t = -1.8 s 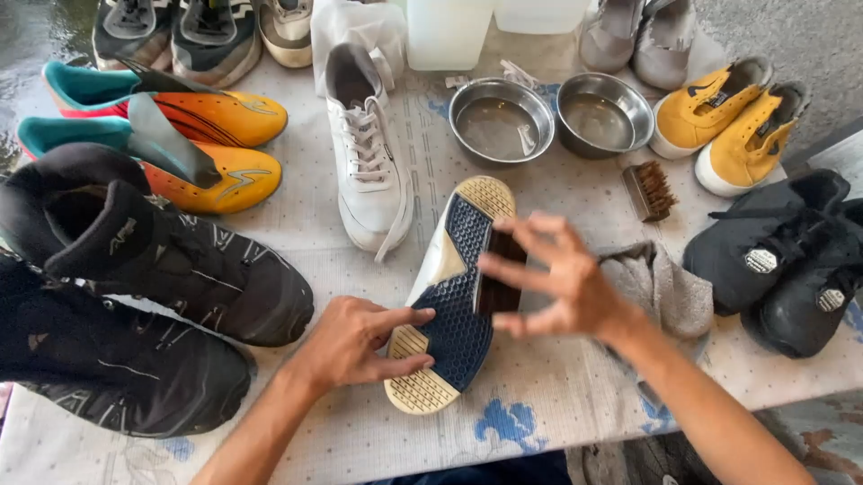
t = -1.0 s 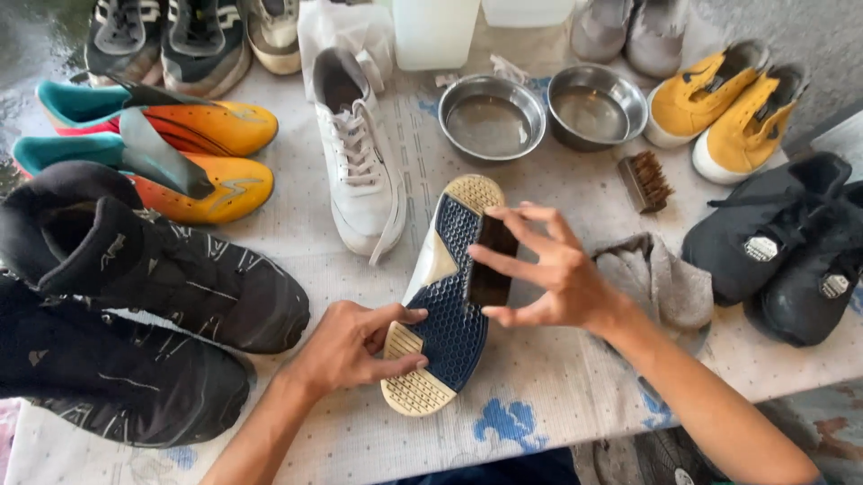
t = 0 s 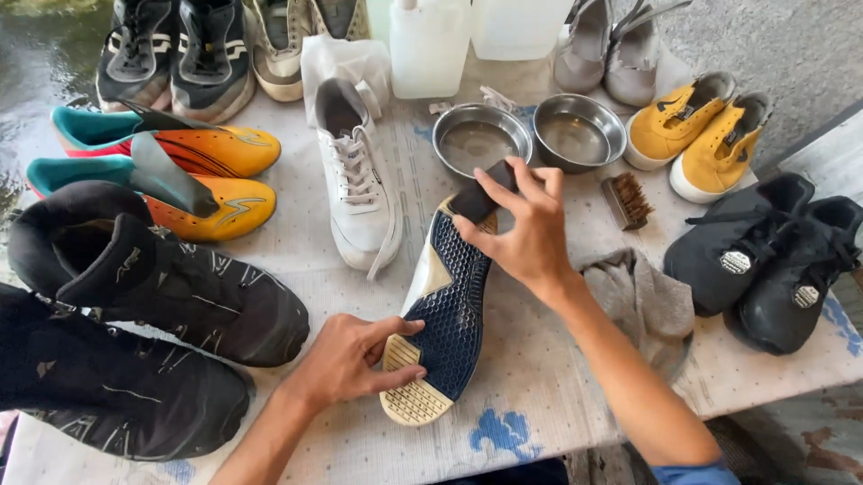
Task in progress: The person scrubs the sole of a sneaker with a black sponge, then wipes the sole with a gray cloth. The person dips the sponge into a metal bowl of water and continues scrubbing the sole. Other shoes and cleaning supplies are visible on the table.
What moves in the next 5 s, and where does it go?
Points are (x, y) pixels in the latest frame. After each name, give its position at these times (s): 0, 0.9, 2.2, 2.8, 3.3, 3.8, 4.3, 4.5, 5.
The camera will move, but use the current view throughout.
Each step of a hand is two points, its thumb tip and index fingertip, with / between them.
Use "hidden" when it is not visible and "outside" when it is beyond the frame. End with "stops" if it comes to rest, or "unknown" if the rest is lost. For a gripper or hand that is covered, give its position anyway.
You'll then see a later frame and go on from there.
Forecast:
white sneaker with navy and cream sole: (444, 304) (440, 303) (443, 309) (445, 309) (446, 308) (446, 306) (433, 303) (424, 297) (422, 298)
black sponge-like scrubbing block: (484, 193) (462, 194) (499, 194) (508, 204) (502, 186) (506, 200) (493, 200) (463, 237) (448, 274)
left hand: (424, 373)/(423, 332) (423, 371)/(424, 331) (425, 373)/(424, 333) (425, 373)/(424, 335) (423, 370)/(423, 334) (426, 367)/(408, 315) (432, 406)/(395, 325) (431, 389)/(363, 313) (432, 384)/(376, 319)
right hand: (455, 218)/(478, 171) (440, 230)/(443, 175) (486, 234)/(488, 178) (494, 252)/(498, 189) (486, 225)/(490, 170) (492, 243)/(492, 188) (480, 244)/(477, 184) (446, 287)/(450, 216) (431, 327)/(417, 260)

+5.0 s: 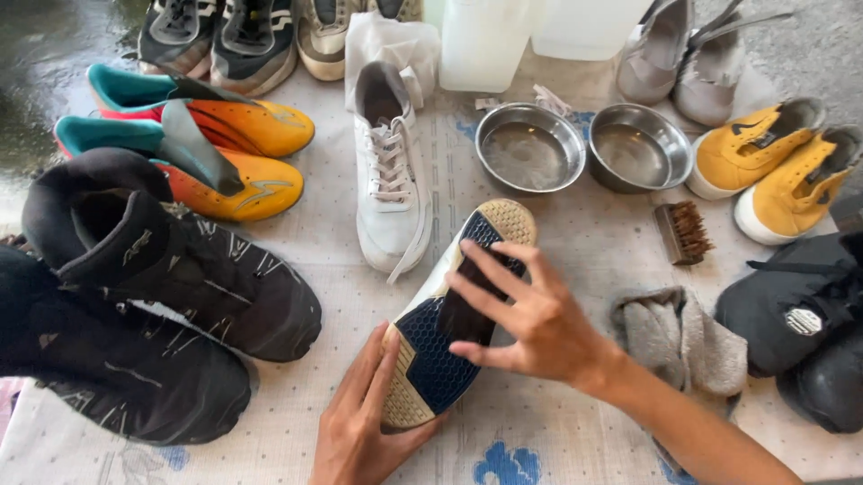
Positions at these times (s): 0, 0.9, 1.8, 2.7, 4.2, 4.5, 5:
white sneaker with navy and cream sole: (445, 315) (463, 320) (455, 319) (455, 313) (450, 307) stops
black sponge-like scrubbing block: (479, 298) (503, 232) (482, 272) (510, 274) (508, 293) (532, 257) (529, 252)
left hand: (443, 409)/(393, 333) (438, 403)/(415, 346) (443, 410)/(405, 339) (440, 410)/(401, 339) (441, 413)/(396, 331) stops
right hand: (451, 353)/(447, 278) (475, 263)/(488, 199) (457, 328)/(452, 259) (482, 294)/(504, 242) (476, 339)/(490, 276) (500, 294)/(524, 233) (498, 288)/(521, 227)

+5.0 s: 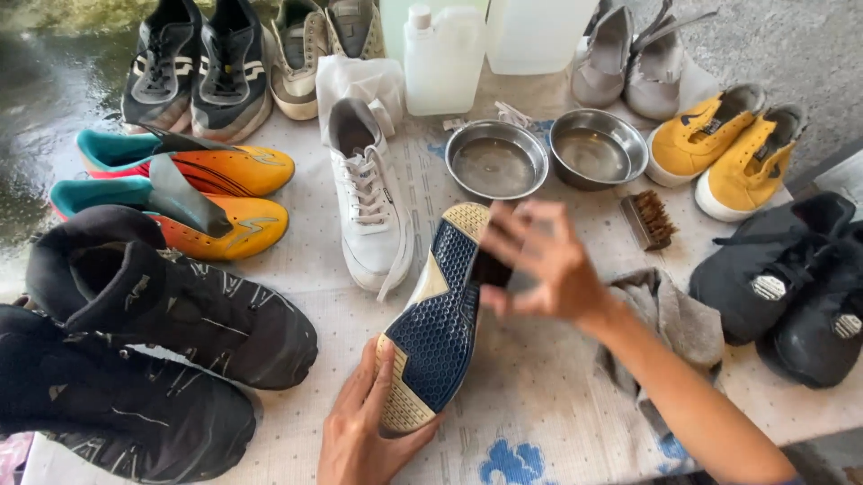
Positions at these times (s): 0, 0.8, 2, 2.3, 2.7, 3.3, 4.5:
black sponge-like scrubbing block: (498, 253) (467, 285) (483, 237) (477, 248) (492, 207) (471, 209) (486, 228)
left hand: (437, 416)/(387, 342) (438, 416)/(386, 343) (446, 416)/(387, 341) (448, 416)/(389, 343) (449, 415)/(392, 347) (459, 418)/(399, 352) (460, 417)/(398, 351)
right hand: (476, 290)/(486, 232) (451, 306)/(458, 244) (464, 267)/(466, 211) (458, 277)/(458, 221) (468, 237)/(486, 184) (439, 226)/(471, 190) (466, 255)/(477, 197)

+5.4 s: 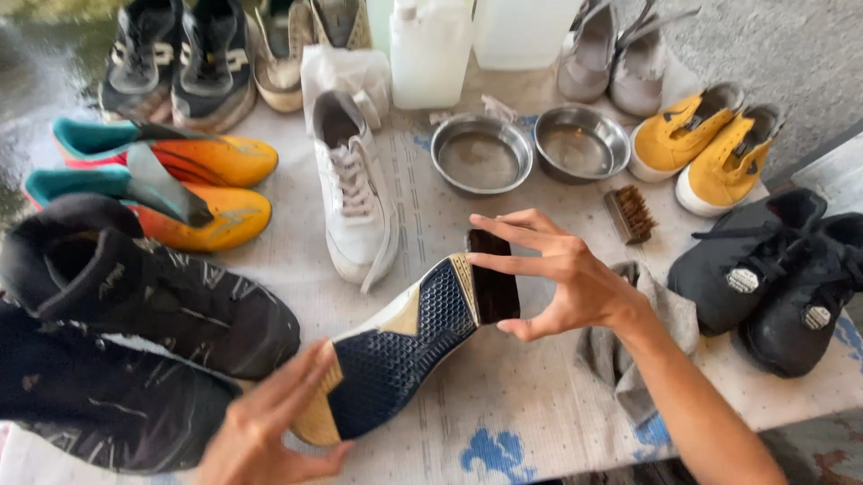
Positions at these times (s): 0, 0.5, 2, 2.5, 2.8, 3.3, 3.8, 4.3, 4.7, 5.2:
white sneaker with navy and cream sole: (394, 349) (394, 347) (402, 335) (405, 340) stops
black sponge-like scrubbing block: (492, 276) (474, 250) (461, 241) (465, 265) (459, 232) (462, 242) (464, 237) (477, 246) (465, 224) (478, 223)
left hand: (350, 438)/(329, 352) (373, 425)/(331, 340) (400, 414)/(363, 320) (400, 418)/(363, 324) (402, 418)/(364, 323) (404, 417)/(365, 328) stops
right hand: (501, 320)/(474, 258) (483, 300)/(449, 235) (468, 295)/(435, 230) (473, 310)/(434, 253) (460, 285)/(431, 220) (461, 291)/(435, 234) (464, 285)/(438, 225) (482, 294)/(452, 234) (467, 265)/(445, 211) (476, 267)/(459, 206)

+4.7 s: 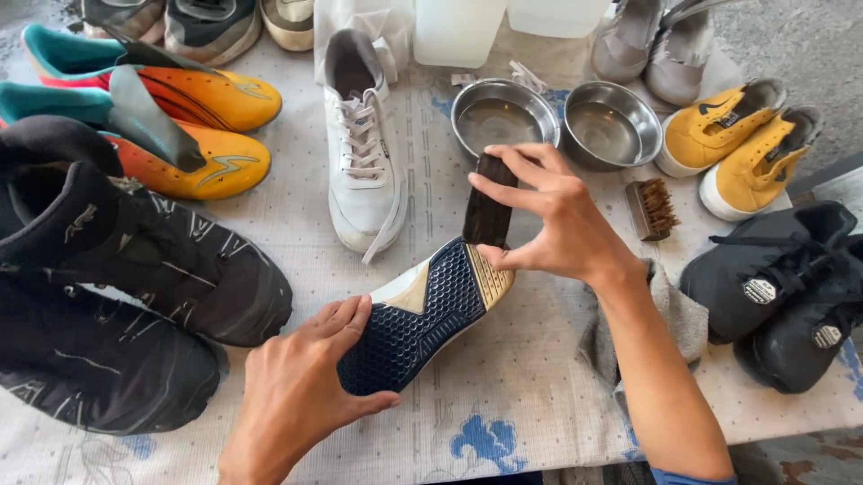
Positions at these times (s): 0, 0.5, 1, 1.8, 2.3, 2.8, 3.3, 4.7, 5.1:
black sponge-like scrubbing block: (489, 201) (505, 201) (508, 203) (537, 223) (529, 219) (516, 217) (525, 213) (538, 218) (551, 236)
right hand: (484, 246)/(470, 183) (494, 249)/(487, 180) (497, 254)/(489, 185) (527, 268)/(526, 200) (514, 267)/(514, 204) (501, 255)/(505, 196) (509, 253)/(512, 194) (525, 254)/(525, 199) (539, 278)/(537, 220)

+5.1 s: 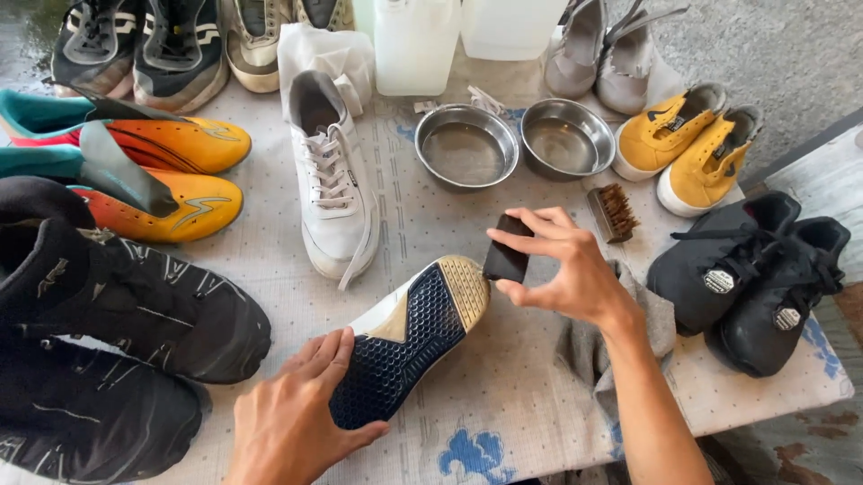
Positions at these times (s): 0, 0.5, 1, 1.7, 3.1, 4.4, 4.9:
black sponge-like scrubbing block: (508, 249) (509, 245) (504, 275) (504, 274) (503, 297) (488, 297) (460, 282)
left hand: (393, 429)/(349, 327) (390, 427)/(350, 325) (385, 422)/(349, 325) (384, 423)/(349, 326) (385, 428)/(348, 326) (390, 427)/(349, 323) (433, 400)/(369, 331)
right hand: (501, 289)/(494, 235) (498, 289)/(502, 230) (487, 335)/(491, 259) (474, 318)/(499, 252) (473, 349)/(495, 281) (466, 351)/(479, 280) (442, 328)/(448, 261)

